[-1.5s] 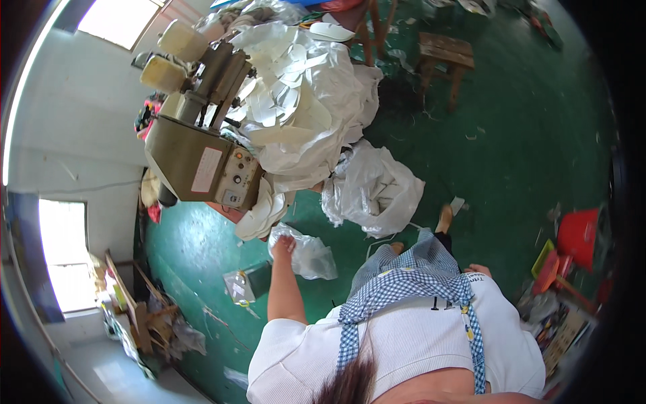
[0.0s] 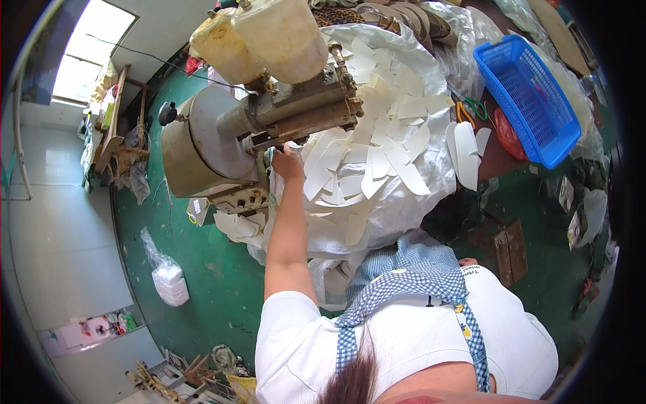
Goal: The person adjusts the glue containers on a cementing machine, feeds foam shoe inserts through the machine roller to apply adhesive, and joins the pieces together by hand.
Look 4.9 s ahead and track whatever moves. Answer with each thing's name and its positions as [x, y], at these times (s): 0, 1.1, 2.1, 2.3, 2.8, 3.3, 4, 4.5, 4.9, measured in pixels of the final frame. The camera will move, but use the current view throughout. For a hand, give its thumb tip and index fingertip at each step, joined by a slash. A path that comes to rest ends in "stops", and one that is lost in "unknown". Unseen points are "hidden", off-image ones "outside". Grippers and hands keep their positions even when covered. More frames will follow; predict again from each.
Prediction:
thin metal wire pin: hidden [198, 20] hidden hidden hidden hidden hidden [199, 6] hidden
left hand: [289, 144]/[285, 151] [184, 6]/[180, 4] outside/[196, 6] outside outside outside outside [195, 10]/[188, 15] [129, 14]/[130, 35]
right hand: [459, 264]/[458, 264] [207, 22]/outside [229, 13]/outside outside outside outside outside [220, 18]/[221, 11] [208, 39]/[206, 25]

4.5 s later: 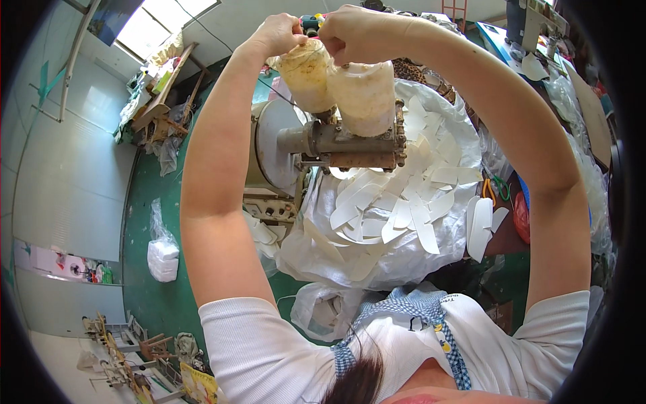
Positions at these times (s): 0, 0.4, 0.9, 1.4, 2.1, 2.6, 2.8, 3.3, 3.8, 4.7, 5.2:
stack of white foam shoe inserts: [260, 233] [260, 233] [260, 233] [260, 233] [260, 233] [260, 233] [260, 233] [249, 229] [242, 243] [283, 256] [302, 254]
thin metal wire pin: [302, 32] hidden hidden hidden [236, 254] [228, 206] [231, 198] [233, 196] [233, 196] hidden hidden
white foam shoe insert: hidden hidden hidden hidden hidden hidden hidden hidden hidden [283, 249] [346, 231]
left hand: [309, 39]/[299, 39] [257, 14]/[248, 31] [212, 197]/[211, 189] [250, 243]/[248, 240] [219, 254]/[223, 251] [218, 216]/[215, 212] [222, 212]/[222, 205] [229, 241]/[234, 242] [218, 258]/[222, 252] [264, 285]/[268, 271] [296, 287]/[298, 272]
right hand: [339, 63]/[340, 56] [333, 76]/[331, 64] [310, 92]/[310, 85] [218, 138]/[216, 130] [222, 258]/[222, 254] [225, 269]/[221, 259] [239, 280]/[235, 272] [228, 238]/[227, 230] [223, 259]/[228, 247] [296, 278]/[296, 281] [351, 253]/[349, 256]

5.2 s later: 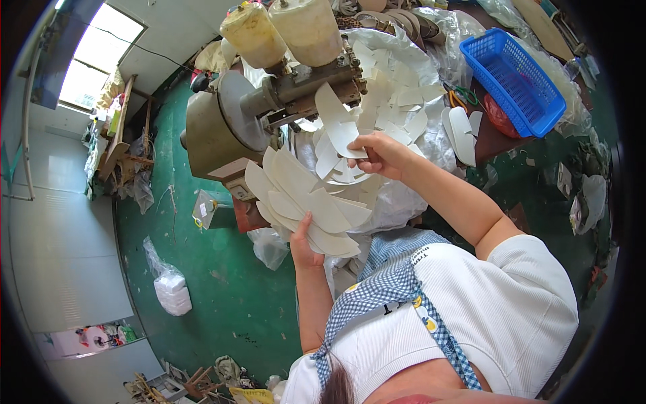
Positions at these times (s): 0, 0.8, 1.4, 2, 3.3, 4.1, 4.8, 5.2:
stack of white foam shoe inserts: [303, 201] [308, 176] [333, 183] [345, 199] [321, 197] [316, 191] [256, 233] [275, 219]
white foam shoe insert: [338, 121] [322, 93] hidden hidden hidden hidden hidden hidden
white foam shoe insert: hidden hidden hidden hidden hidden [346, 189] [348, 138] [326, 126]
left hand: [309, 215]/[305, 202] [316, 189]/[308, 178] [336, 192]/[329, 185] [323, 197]/[312, 176] [319, 218]/[315, 199] [337, 218]/[326, 201] [273, 257]/[255, 244] [293, 247]/[277, 232]
right hand: [352, 145]/[352, 152] [329, 153]/[334, 151] [340, 170]/[346, 165] [350, 189]/[345, 185] [357, 185]/[353, 190] [354, 184]/[354, 188] [365, 144]/[365, 146] [339, 117]/[337, 123]

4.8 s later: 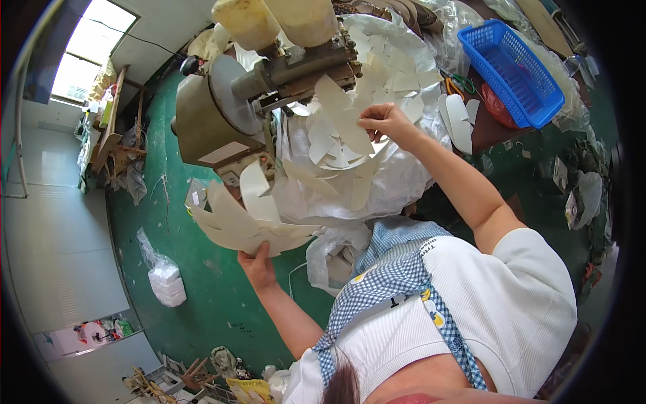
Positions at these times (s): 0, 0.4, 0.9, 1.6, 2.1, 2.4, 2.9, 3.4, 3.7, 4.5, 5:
stack of white foam shoe inserts: [247, 218] [267, 203] [297, 173] [304, 174] [297, 195] [297, 199] [286, 212] [296, 208] [294, 194] [335, 200] [332, 192]
white foam shoe insert: [342, 114] [319, 104] [310, 70] hidden hidden hidden hidden hidden hidden hidden hidden
white foam shoe insert: hidden hidden [314, 139] [328, 133] [349, 104] [343, 89] [319, 88] hidden hidden hidden hidden
white foam shoe insert: hidden hidden hidden hidden hidden hidden hidden hidden hidden [337, 158] [365, 139]
left hand: [265, 243]/[246, 230] [286, 232]/[269, 216] [312, 201]/[298, 184] [324, 194]/[311, 180] [310, 217]/[296, 204] [308, 221]/[295, 207] [300, 232]/[287, 218] [278, 219]/[274, 212] [280, 207]/[284, 197] [331, 191]/[330, 184] [322, 186]/[330, 184]
right hand: [361, 122]/[361, 124] [333, 95]/[330, 101] [331, 156]/[319, 156] [338, 145]/[330, 139] [352, 126]/[348, 120] [362, 120]/[358, 117] [309, 114]/[307, 110] [310, 165]/[316, 183] [318, 202]/[322, 186] [344, 160]/[351, 160] [370, 119]/[365, 121]

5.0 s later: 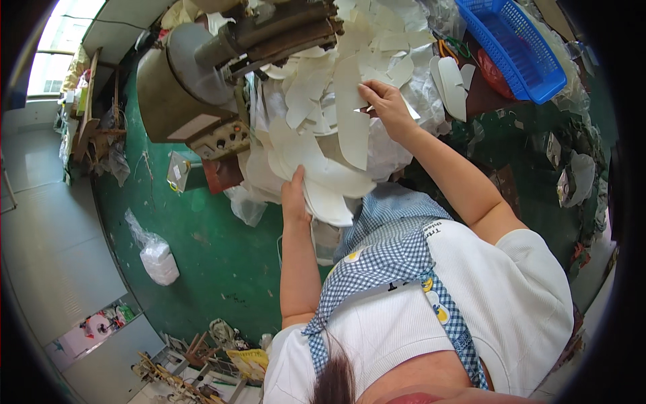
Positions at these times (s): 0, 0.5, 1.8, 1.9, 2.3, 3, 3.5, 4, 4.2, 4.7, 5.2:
stack of white foam shoe inserts: [313, 172] [317, 177] [317, 165] [318, 163] [311, 175] [287, 190] [278, 201] [245, 212] [250, 208] [273, 183] [259, 195]
white foam shoe insert: [351, 111] [308, 47] hidden hidden hidden hidden hidden hidden hidden hidden hidden
white foam shoe insert: hidden hidden hidden hidden [356, 105] [342, 96] [329, 87] [294, 47] [289, 58] hidden hidden
white foam shoe insert: hidden hidden hidden hidden hidden hidden hidden hidden hidden [322, 167] [320, 117]
left hand: [300, 166]/[311, 162] [307, 177]/[309, 168] [331, 177]/[324, 161] [332, 177]/[325, 161] [321, 187]/[312, 170] [304, 190]/[291, 177] [297, 198]/[287, 183] [276, 203]/[265, 189] [275, 199]/[266, 187] [297, 178]/[285, 165] [278, 194]/[271, 177]
right hand: [358, 88]/[352, 90] [311, 33]/[309, 39] [352, 180]/[342, 151] [350, 182]/[340, 149] [362, 146]/[352, 123] [353, 143]/[349, 132] [340, 93]/[323, 71] [308, 81]/[307, 74] [289, 102]/[287, 81] [326, 156]/[328, 151] [350, 122]/[349, 122]

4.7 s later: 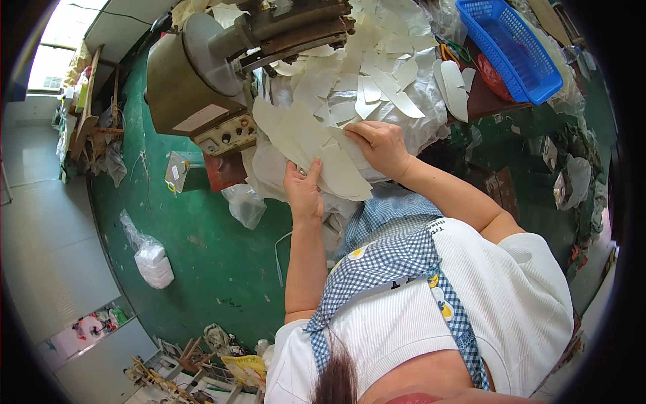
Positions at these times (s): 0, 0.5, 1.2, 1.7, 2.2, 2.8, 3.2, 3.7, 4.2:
stack of white foam shoe inserts: [308, 149] [292, 162] [297, 138] [319, 118] [295, 119] stops
white foam shoe insert: [348, 144] [345, 97] [348, 107] [358, 100] [378, 79] [353, 34] [328, 27] hidden hidden
white foam shoe insert: hidden hidden hidden hidden hidden [291, 108] [314, 101] [338, 90] [340, 48]
white foam shoe insert: hidden hidden hidden hidden hidden hidden hidden [358, 117] [261, 128]
left hand: [320, 158]/[306, 146] [300, 173]/[291, 158] [307, 144]/[278, 143] [334, 132]/[307, 125] [361, 117]/[358, 117] [308, 151]/[308, 157] [324, 132]/[324, 135] [345, 120]/[347, 120] [266, 164]/[272, 170]
right hand: [350, 136]/[352, 132] [372, 105]/[370, 106] [368, 112]/[368, 113] [376, 109]/[375, 111] [394, 99]/[391, 103] [368, 42]/[369, 47] [340, 82]/[339, 96] [353, 93]/[351, 102] [356, 48]/[357, 55]

